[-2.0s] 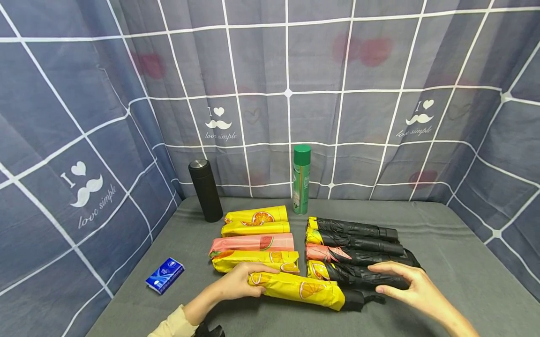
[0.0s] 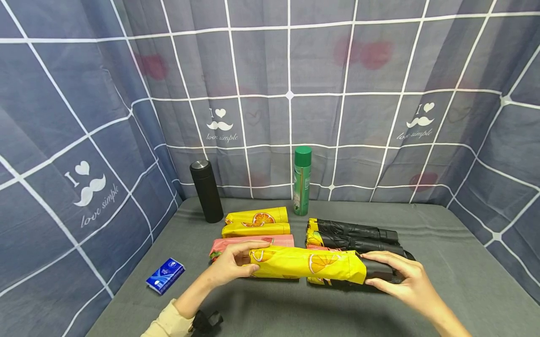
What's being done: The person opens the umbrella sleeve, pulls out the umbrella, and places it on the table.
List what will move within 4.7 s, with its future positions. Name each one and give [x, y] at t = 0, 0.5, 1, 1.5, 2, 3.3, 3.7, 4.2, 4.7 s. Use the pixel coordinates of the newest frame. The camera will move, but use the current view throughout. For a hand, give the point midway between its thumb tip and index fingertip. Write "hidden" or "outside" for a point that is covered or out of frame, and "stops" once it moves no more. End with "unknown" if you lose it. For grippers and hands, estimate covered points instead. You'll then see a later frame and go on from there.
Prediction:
yellow orange-print umbrella sleeve: [307, 264] [307, 261] [295, 260] [279, 264] [261, 270] [253, 289] stops
black folded umbrella with yellow tip: [372, 270] [372, 266] [362, 265] [361, 271] [365, 282] [365, 299] [366, 300] stops
left hand: [260, 258] [259, 255] [249, 254] [237, 260] [224, 265] [214, 283] [213, 285] [212, 284] [208, 277]
right hand: [365, 272] [369, 272] [380, 274] [394, 276] [403, 289] [407, 306] [407, 308] [407, 311] [409, 307]

